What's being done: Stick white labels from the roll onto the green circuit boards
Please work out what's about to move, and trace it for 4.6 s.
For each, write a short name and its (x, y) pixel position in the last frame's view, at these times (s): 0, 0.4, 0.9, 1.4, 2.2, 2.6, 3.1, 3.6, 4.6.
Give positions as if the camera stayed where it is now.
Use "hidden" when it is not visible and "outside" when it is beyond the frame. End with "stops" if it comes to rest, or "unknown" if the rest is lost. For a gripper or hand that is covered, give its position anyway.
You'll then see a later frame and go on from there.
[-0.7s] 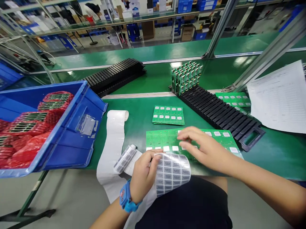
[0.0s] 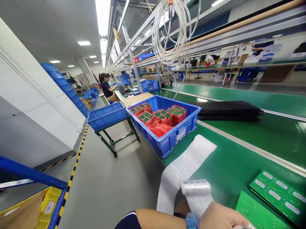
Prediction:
small white label: hidden hidden outside outside outside (296, 226) stops
small white label: hidden hidden hidden hidden hidden outside (271, 211) (272, 209) (277, 210)

